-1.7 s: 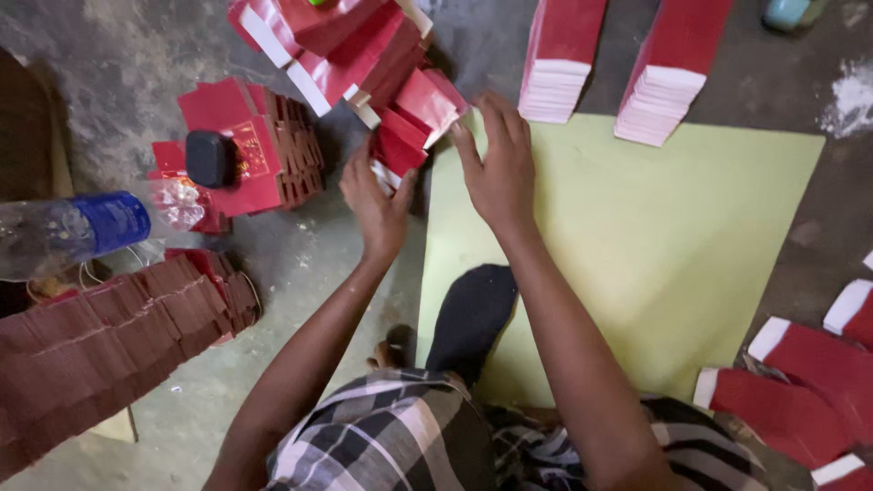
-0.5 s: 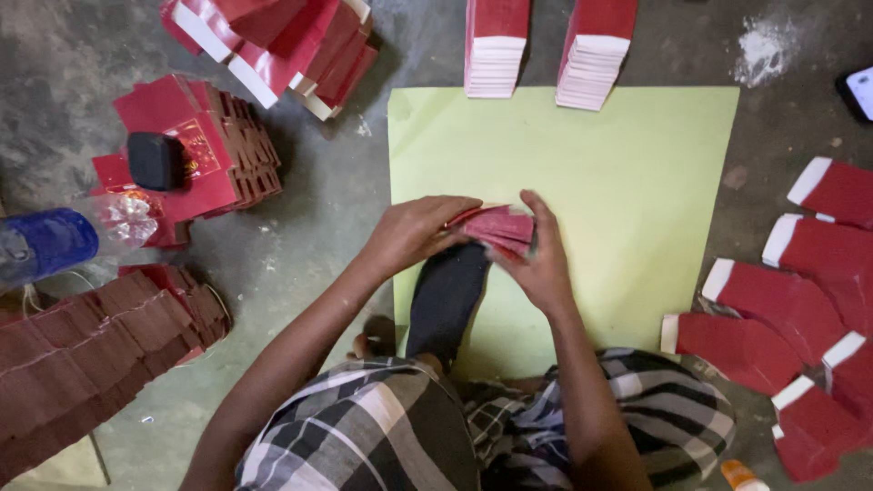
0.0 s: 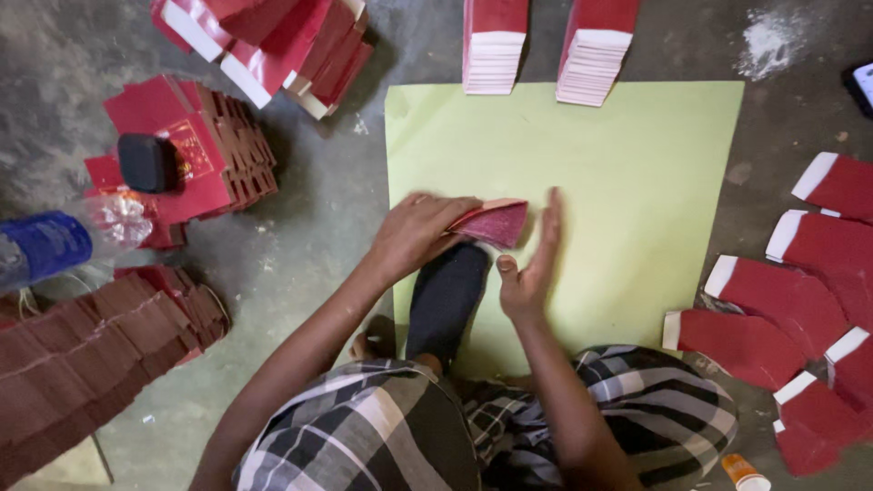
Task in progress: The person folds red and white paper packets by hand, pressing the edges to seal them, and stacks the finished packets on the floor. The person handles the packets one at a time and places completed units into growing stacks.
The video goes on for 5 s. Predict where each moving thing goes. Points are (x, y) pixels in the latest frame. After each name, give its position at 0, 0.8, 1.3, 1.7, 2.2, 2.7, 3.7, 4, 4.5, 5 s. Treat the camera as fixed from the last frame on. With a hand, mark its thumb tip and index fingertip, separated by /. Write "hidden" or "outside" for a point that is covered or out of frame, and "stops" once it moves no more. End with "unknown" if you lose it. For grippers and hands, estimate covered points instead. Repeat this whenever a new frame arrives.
bunch of folded red packets: (491, 222) (479, 230) (489, 242) (487, 246) (491, 248) (491, 218) (517, 247) (501, 246) (429, 186) (385, 95)
left hand: (468, 241)/(480, 198) (469, 214)/(472, 202) (469, 213)/(477, 212) (466, 217)/(471, 215) (474, 221)/(478, 218) (479, 235)/(475, 198) (513, 251)/(506, 229) (503, 252)/(500, 232) (407, 197)/(414, 177) (372, 114)/(377, 125)
right hand: (492, 258)/(543, 201) (500, 246)/(547, 211) (513, 258)/(541, 200) (524, 245)/(542, 197) (553, 223)/(508, 208) (564, 217)/(508, 189) (539, 267)/(556, 220) (534, 267)/(533, 225) (470, 178)/(458, 154) (401, 75)/(414, 53)

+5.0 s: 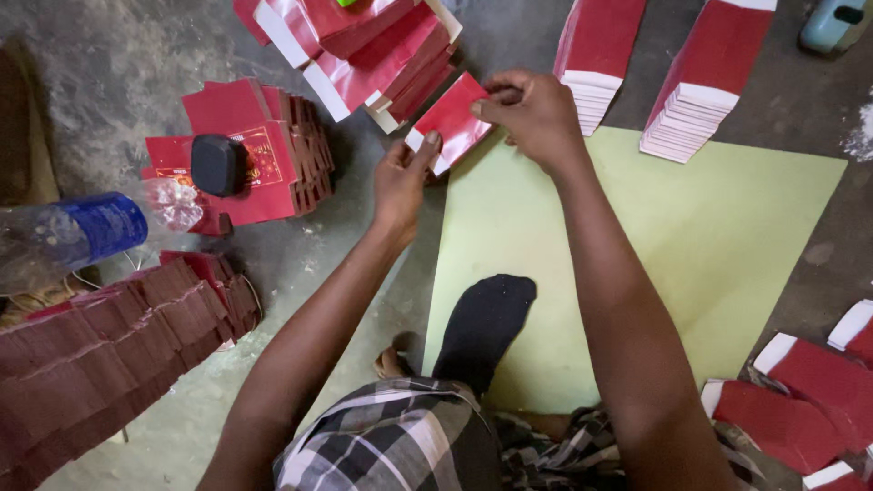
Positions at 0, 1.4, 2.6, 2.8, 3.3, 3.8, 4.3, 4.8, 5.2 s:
bunch of folded red packets: (452, 123) (462, 113) (464, 113) (454, 116) (451, 111) (437, 129) (425, 129) (448, 141) (448, 141)
small teal case: (832, 26) (832, 26) (832, 26) (832, 26) (862, 55) (454, 112) (452, 101) (461, 87) (461, 87)
left hand: (434, 139)/(435, 149) (445, 160)/(446, 135) (448, 171)/(451, 132) (443, 176)/(449, 136) (440, 174)/(446, 130) (439, 173)/(436, 132) (416, 170)/(403, 144) (415, 174)/(398, 146) (526, 189)/(549, 173)
right hand: (475, 109)/(489, 87) (528, 267)/(536, 251) (726, 194)/(727, 189) (839, 80)/outside (791, 90)/(872, 54) (452, 136)/(473, 97) (448, 130)/(470, 89) (475, 163)/(511, 117) (536, 335)/(535, 320)

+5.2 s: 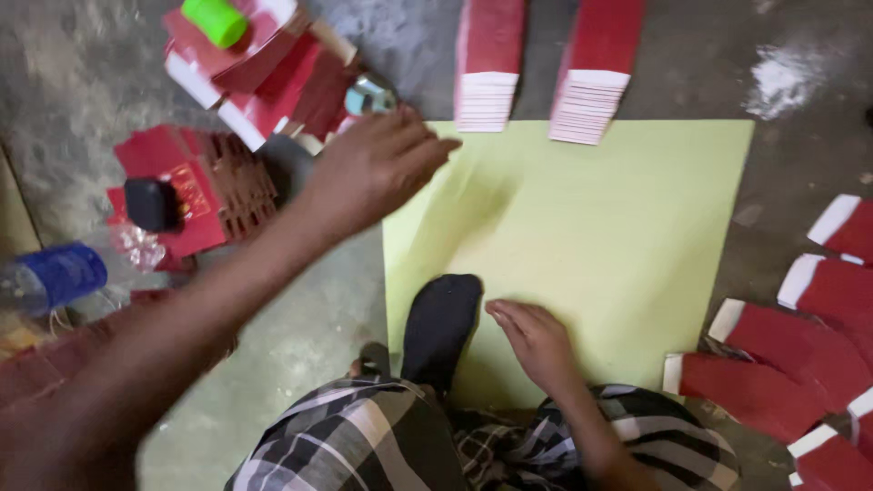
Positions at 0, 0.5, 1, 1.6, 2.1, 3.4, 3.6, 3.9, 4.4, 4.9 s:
stack of red packets with open white flaps: (597, 68) (556, 98) (549, 93) (530, 99) (522, 86) (499, 249) (493, 249) (493, 249) (494, 252) (499, 247)
left hand: (428, 167)/(442, 146) (557, 57)/(592, 64) (540, 64)/(606, 85) (550, 73)/(586, 81) (531, 70)/(547, 72) (489, 256)/(495, 250) (485, 253)/(491, 249) (486, 255)/(490, 246) stops
right hand: (493, 311)/(491, 298) (491, 301)/(492, 280) (488, 301)/(489, 281) (491, 300)/(490, 281) (480, 303)/(480, 281) (501, 280)/(527, 251) (509, 267)/(519, 252) (515, 259)/(516, 252) (508, 261)/(518, 242) (513, 265)/(511, 253)

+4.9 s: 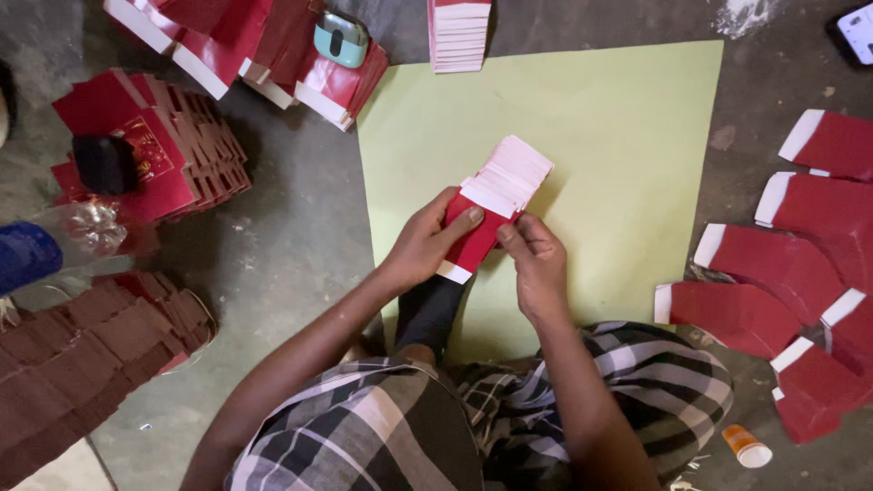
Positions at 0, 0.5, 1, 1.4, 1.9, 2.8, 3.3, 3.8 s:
stack of red packets with open white flaps: (490, 210) (484, 207) (481, 197) (490, 218) (505, 230) (516, 236) (534, 238) (506, 215)
left hand: (477, 213)/(481, 204) (472, 210)/(465, 198) (455, 216)/(457, 191) (481, 219)/(489, 203) (485, 233)/(496, 224) (490, 243)/(497, 228) (507, 240)/(514, 220) (476, 209)/(481, 187)
right hand: (506, 228)/(502, 215) (511, 228)/(520, 204) (463, 226)/(475, 181) (502, 219)/(509, 225) (510, 234)/(516, 231) (516, 237)/(522, 229) (526, 237)/(532, 231) (553, 250)/(547, 234)

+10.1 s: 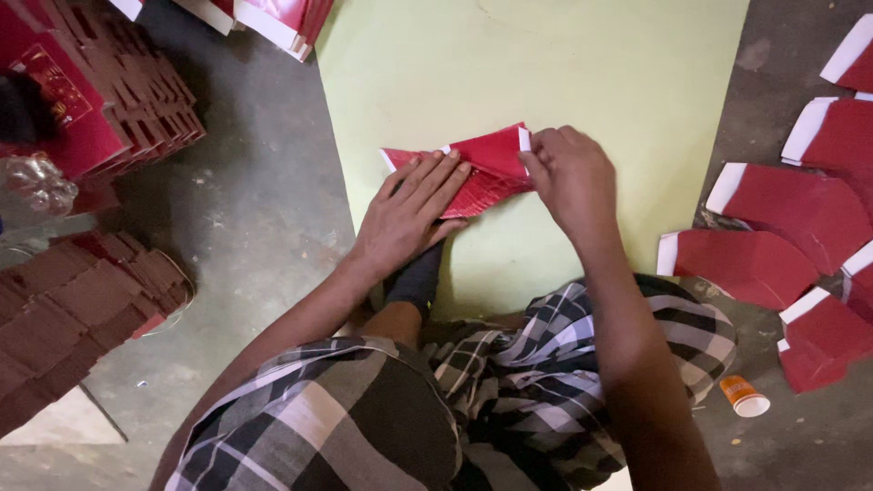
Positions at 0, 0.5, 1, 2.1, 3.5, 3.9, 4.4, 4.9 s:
left hand: (469, 225)/(469, 166) (468, 223)/(466, 164) (464, 225)/(463, 165) (460, 218)/(460, 165) (457, 226)/(458, 179) (454, 220)/(457, 173) (434, 210)/(456, 173) (432, 209)/(453, 177)
right hand: (518, 158)/(528, 143) (515, 158)/(519, 143) (514, 154)/(517, 139) (514, 153)/(516, 145) (498, 165)/(505, 136) (516, 152)/(523, 136) (508, 157)/(517, 145) (486, 182)/(495, 141)

